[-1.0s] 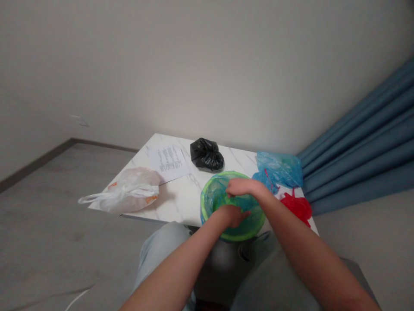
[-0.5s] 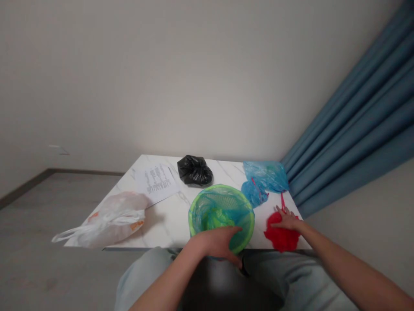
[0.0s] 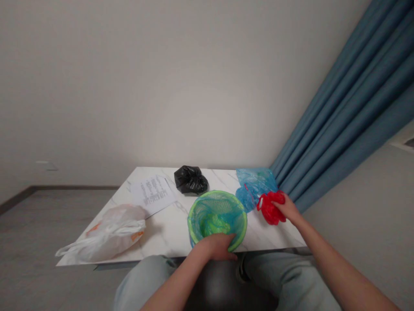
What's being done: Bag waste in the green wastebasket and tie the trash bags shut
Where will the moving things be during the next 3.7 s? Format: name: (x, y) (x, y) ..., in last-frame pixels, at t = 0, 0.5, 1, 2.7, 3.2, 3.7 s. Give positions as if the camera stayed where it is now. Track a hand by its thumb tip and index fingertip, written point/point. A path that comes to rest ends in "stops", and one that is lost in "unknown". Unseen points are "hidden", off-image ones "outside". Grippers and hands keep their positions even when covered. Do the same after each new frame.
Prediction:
green mesh wastebasket: (217, 222) (216, 226) (216, 226) (218, 229) (219, 225) (226, 225)
blue drawstring trash bag: (218, 217) (217, 229) (217, 229) (214, 232) (219, 227) (228, 224)
crumpled red plastic bag: (272, 207) (223, 205) (215, 212) (215, 244) stops
left hand: (236, 261)/(236, 236) (226, 214)/(215, 191) (220, 218)/(213, 202) (193, 219)/(187, 225) (191, 214)/(190, 214) (198, 205)/(197, 206)
right hand: (272, 196)/(276, 192) (231, 201)/(236, 186) (241, 206)/(236, 200) (239, 204)/(237, 208) (243, 207)/(241, 210) unknown

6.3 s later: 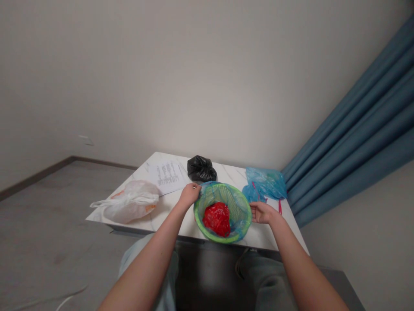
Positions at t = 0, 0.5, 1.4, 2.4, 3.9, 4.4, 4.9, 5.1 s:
green mesh wastebasket: (223, 213) (213, 215) stops
blue drawstring trash bag: (224, 209) (223, 209) (225, 214) (223, 210) (212, 207) stops
left hand: (201, 187)/(200, 192) (203, 189)/(203, 194) (204, 208)/(198, 212) (199, 215)/(195, 221) (199, 183)/(197, 185) (183, 183)/(183, 183) (173, 178)/(171, 178) (192, 179)/(182, 167)

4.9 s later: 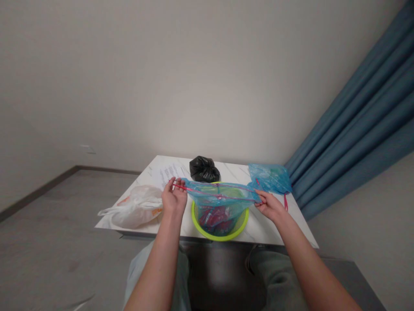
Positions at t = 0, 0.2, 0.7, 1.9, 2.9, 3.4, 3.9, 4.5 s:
blue drawstring trash bag: (219, 205) (220, 206) (218, 205) (219, 205) (222, 209) (226, 217) stops
left hand: (177, 181)/(175, 181) (196, 180)/(185, 169) (172, 176)/(179, 175) (178, 179)/(178, 176) unknown
right hand: (254, 190)/(263, 194) (264, 187)/(267, 188) (250, 193)/(253, 188) (261, 183)/(258, 184) (263, 181)/(262, 186) (232, 188)/(230, 190) (232, 188)/(230, 195) (233, 187)/(230, 189)

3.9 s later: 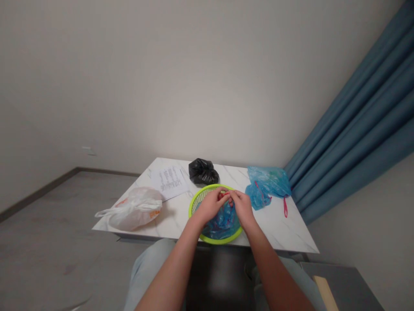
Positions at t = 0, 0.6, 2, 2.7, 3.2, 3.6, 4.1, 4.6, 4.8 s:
blue drawstring trash bag: (223, 220) (222, 220) (219, 219) (217, 214) (221, 223) (220, 211) (277, 206) (322, 202) (307, 227)
crumpled red plastic bag: (214, 220) (214, 220) (214, 220) (214, 220) (214, 221) (214, 221) (269, 213) (313, 207) hidden
left hand: (230, 195)/(231, 192) (230, 196)/(227, 192) (219, 196)/(221, 200) (200, 181)/(201, 176) (230, 188)/(233, 187) (203, 176)/(206, 173) (186, 184)/(185, 183) (197, 192)/(194, 194) (199, 196)/(197, 200)
right hand: (230, 190)/(227, 197) (230, 189)/(228, 192) (226, 196)/(224, 200) (255, 185)/(251, 189) (227, 196)/(227, 189) (251, 159)/(250, 166) unknown

